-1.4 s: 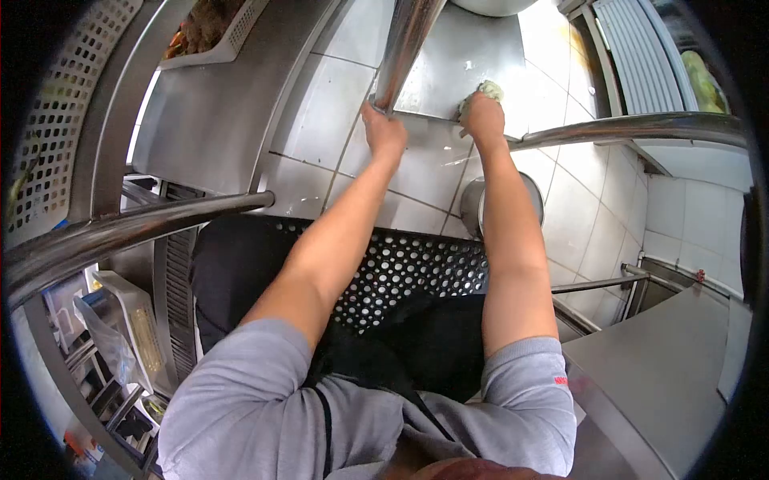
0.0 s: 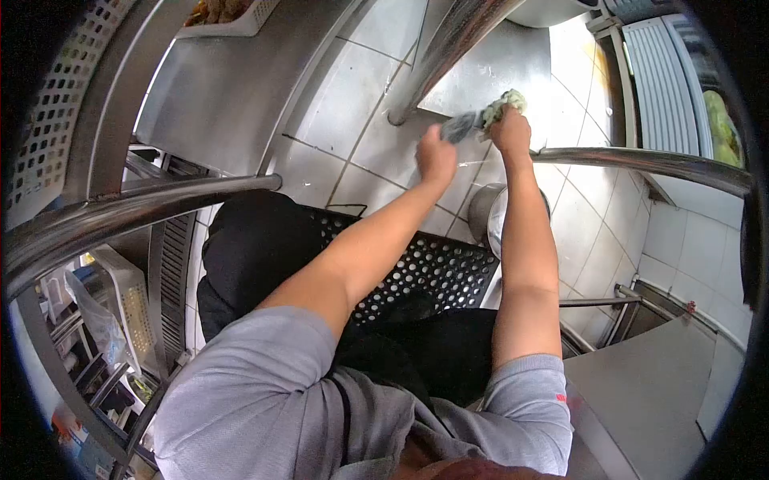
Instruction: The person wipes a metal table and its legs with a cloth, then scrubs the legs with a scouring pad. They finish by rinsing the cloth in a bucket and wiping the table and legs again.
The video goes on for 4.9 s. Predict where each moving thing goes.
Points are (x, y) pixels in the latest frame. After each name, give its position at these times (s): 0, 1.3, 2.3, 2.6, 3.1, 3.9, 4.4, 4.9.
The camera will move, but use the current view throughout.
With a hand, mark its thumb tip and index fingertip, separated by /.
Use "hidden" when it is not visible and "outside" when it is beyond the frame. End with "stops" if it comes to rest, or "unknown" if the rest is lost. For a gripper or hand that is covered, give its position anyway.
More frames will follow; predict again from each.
gray scouring pad: (459, 126) (406, 75) (390, 97) (396, 115) (400, 117) (399, 122) stops
left hand: (445, 145)/(441, 129) (405, 85)/(404, 79) (390, 106)/(393, 113) (393, 115)/(399, 117) stops

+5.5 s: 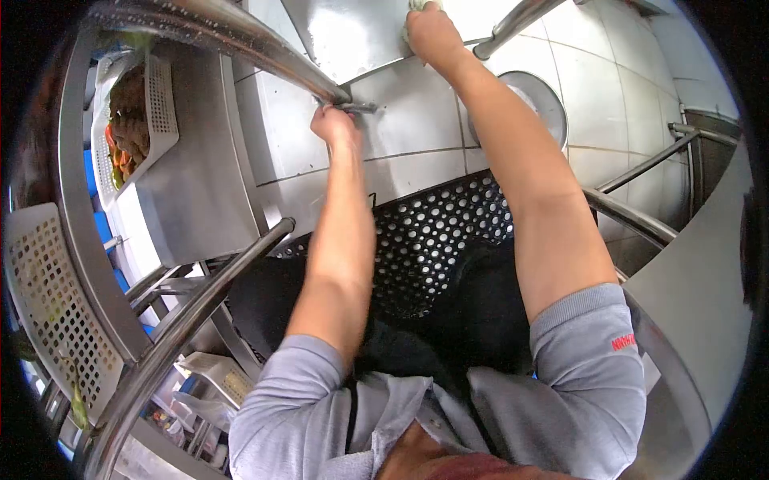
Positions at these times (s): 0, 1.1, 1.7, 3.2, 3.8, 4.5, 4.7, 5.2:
pale green cloth: (417, 7) (419, 2) (400, 6) stops
gray scouring pad: (348, 107) (346, 111) (384, 131) (320, 98) (319, 95) (329, 100) (335, 128) (279, 132)
left hand: (331, 104)/(338, 99) (331, 110)/(336, 108) (371, 132)/(375, 120) (198, 172)/(210, 138) (273, 214)/(274, 193) (287, 200)/(288, 179) (286, 158)/(286, 141) (276, 120)/(283, 123)
right hand: (420, 27)/(420, 21) (414, 24)/(416, 20) (377, 124)/(377, 101) (339, 101)/(341, 93) (339, 102)/(343, 94) (343, 96)/(347, 91) (344, 119)/(350, 114) (295, 129)/(295, 121)

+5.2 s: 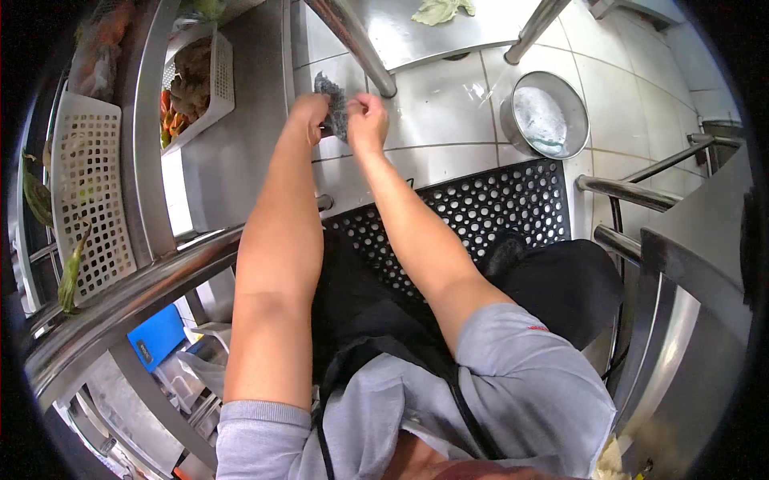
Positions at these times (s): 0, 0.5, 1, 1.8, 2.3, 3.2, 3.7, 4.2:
gray scouring pad: (333, 106) (371, 106) (375, 96) (373, 86) (365, 78) (367, 70) (381, 85) (374, 82)
left hand: (331, 94)/(337, 98) (336, 74)/(324, 71) (320, 73)/(317, 69) (310, 74)/(310, 69) (314, 73)/(312, 65) (300, 58)/(298, 48) (331, 89)/(320, 81) (350, 92)/(334, 77)
right hand: (347, 103)/(348, 99) (372, 106)/(372, 100) (389, 89)/(387, 83) (394, 78)/(388, 69) (383, 80)/(380, 72) (393, 65)/(385, 56) (397, 75)/(390, 66) (394, 74)/(393, 66)

